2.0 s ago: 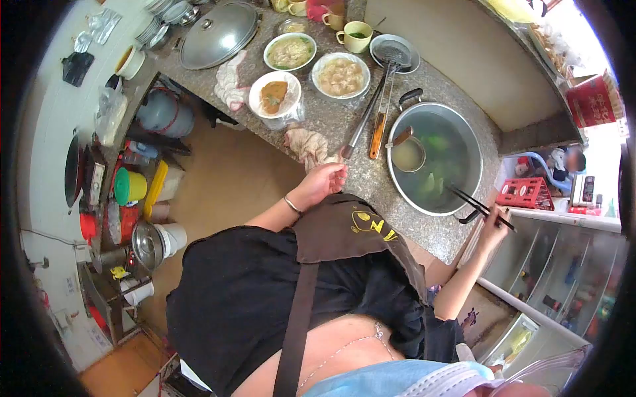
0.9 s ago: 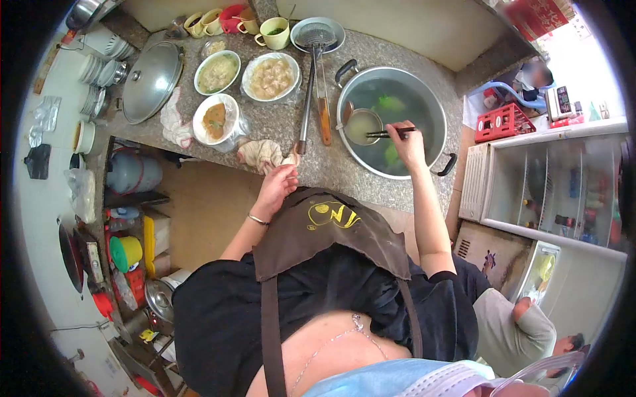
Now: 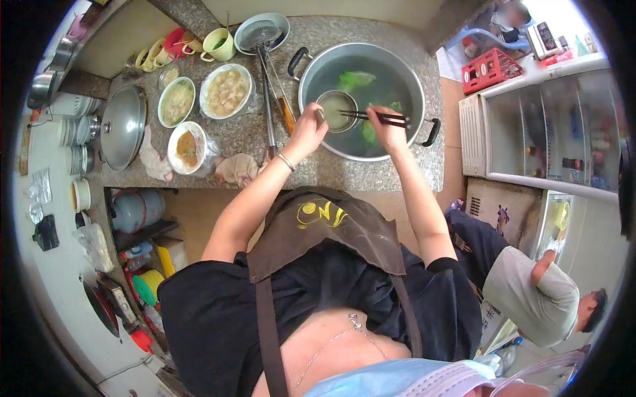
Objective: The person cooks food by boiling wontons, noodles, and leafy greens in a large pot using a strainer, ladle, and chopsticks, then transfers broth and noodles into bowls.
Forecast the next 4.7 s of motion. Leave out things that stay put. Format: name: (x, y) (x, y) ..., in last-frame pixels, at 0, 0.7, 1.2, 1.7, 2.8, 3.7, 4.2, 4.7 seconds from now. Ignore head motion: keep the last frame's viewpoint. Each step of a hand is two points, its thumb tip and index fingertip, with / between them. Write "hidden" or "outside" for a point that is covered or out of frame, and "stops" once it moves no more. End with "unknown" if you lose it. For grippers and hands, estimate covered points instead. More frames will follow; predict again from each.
long dark chopsticks: (374, 117) (391, 125) (381, 115) (392, 121) (387, 118) (389, 118) (398, 122) (388, 121)
right hand: (370, 111)/(372, 112) (397, 119)/(394, 119) (374, 109)/(376, 109) (398, 116)/(394, 117) (385, 111)/(385, 114) (388, 112)/(387, 113) (407, 117)/(400, 118) (392, 114)/(387, 116)

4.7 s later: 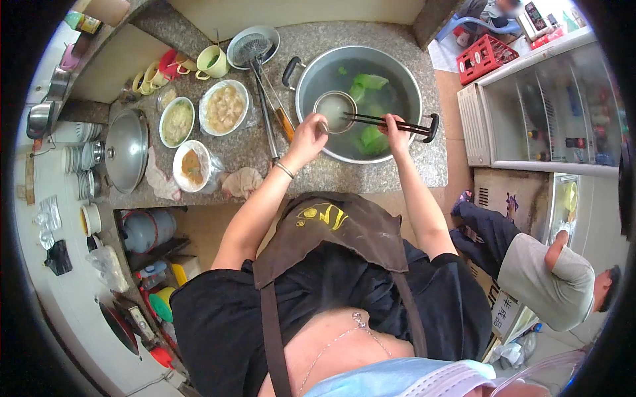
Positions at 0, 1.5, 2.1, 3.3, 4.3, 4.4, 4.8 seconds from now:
long dark chopsticks: (386, 122) (383, 116) (361, 109) (367, 108) (384, 120) (390, 122) (378, 116)
right hand: (389, 115)/(384, 117) (391, 108)/(385, 111) (353, 99)/(357, 102) (361, 102)/(364, 101) (385, 113)/(381, 116) (398, 115)/(392, 118) (376, 109)/(377, 111)

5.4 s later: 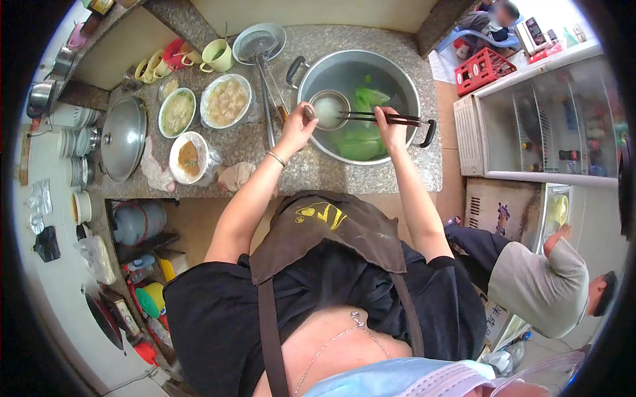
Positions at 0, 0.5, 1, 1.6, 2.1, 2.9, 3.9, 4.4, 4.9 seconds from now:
long dark chopsticks: (379, 117) (377, 124) (397, 147) (415, 164) (409, 162) (421, 160) (433, 163) (415, 142) (415, 153)
noodle strainer basket with wooden handle: (329, 110) (330, 117) (332, 122) (331, 127) (329, 126) (330, 128) (338, 124) stops
right hand: (377, 110)/(378, 114) (374, 117)/(377, 121) (406, 140)/(400, 142) (432, 160)/(423, 161) (421, 155)/(413, 157) (435, 161)/(429, 158) (440, 161)/(437, 156) (417, 134)/(416, 134) (432, 158)/(425, 156)

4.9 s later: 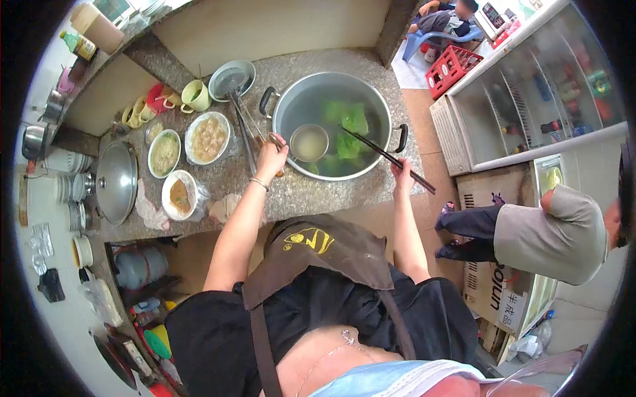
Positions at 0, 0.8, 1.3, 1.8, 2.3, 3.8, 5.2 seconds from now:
long dark chopsticks: (391, 159) (397, 157) (402, 153) (394, 140) (364, 113) (260, 99) (379, 144)
noodle strainer basket with wooden handle: (309, 143) (308, 142) (299, 146) (304, 147) (304, 144) (283, 148) (296, 133)
green lettuce leaf: hidden (352, 117) (352, 117) (352, 117) (327, 98) (213, 133) (213, 133)
right hand: (408, 159)/(401, 160) (404, 152)/(401, 153) (417, 151)/(413, 149) (416, 139)/(407, 139) (381, 109)/(372, 111) (281, 85)/(279, 92) (396, 131)/(390, 137)

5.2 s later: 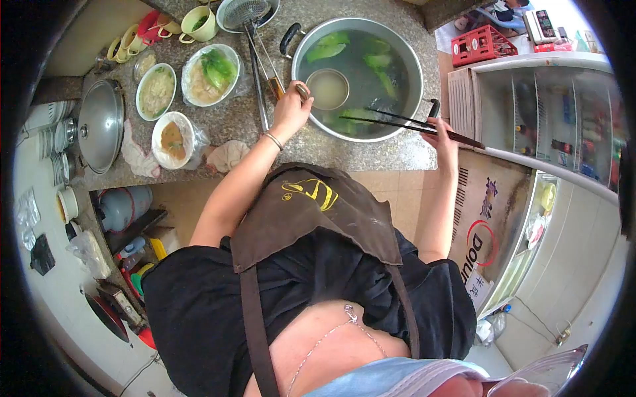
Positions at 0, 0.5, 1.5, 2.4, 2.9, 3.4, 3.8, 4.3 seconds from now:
long dark chopsticks: (417, 125) (404, 128) (393, 133) (414, 104) (337, 63) (433, 108) (444, 109) (383, 79)
right hand: (440, 119)/(430, 120) (429, 120)/(421, 125) (417, 128)/(405, 131) (451, 133)/(444, 129) (376, 63)/(363, 65) (439, 107)/(439, 109) (454, 110)/(449, 111) (402, 73)/(393, 79)

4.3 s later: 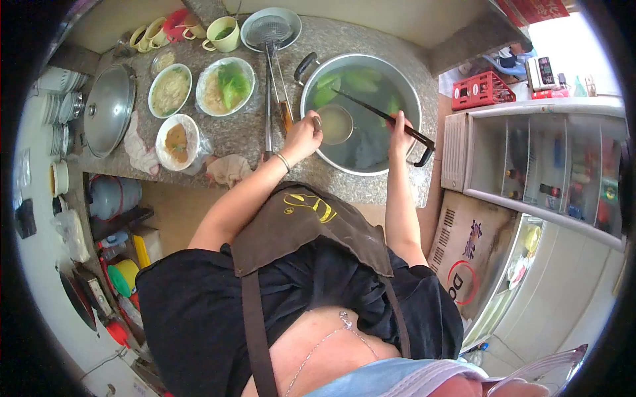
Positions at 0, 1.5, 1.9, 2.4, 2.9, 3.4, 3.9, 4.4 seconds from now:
long dark chopsticks: (386, 117) (391, 117) (356, 92) (426, 134) (444, 161) (375, 206) (304, 145) (295, 129)
noodle strainer basket with wooden handle: (333, 124) (325, 126) (323, 128) (327, 123) (359, 115) (347, 132) (300, 165) (308, 182)
small green lettuce leaf: (326, 89) (335, 74) (263, 61) (226, 84) stops
left hand: (319, 130)/(316, 122) (315, 131)/(313, 120) (314, 134)/(313, 122) (321, 129)/(317, 123) (335, 128)/(329, 123) (309, 159)/(300, 151) (277, 198)/(266, 193) (259, 262)/(266, 247)
right hand: (403, 114)/(394, 119) (419, 135)/(413, 134) (395, 106)/(385, 105) (457, 157)/(446, 152) (474, 191)/(465, 185) (411, 228)/(405, 227) (301, 183)/(281, 169) (292, 219)/(284, 215)

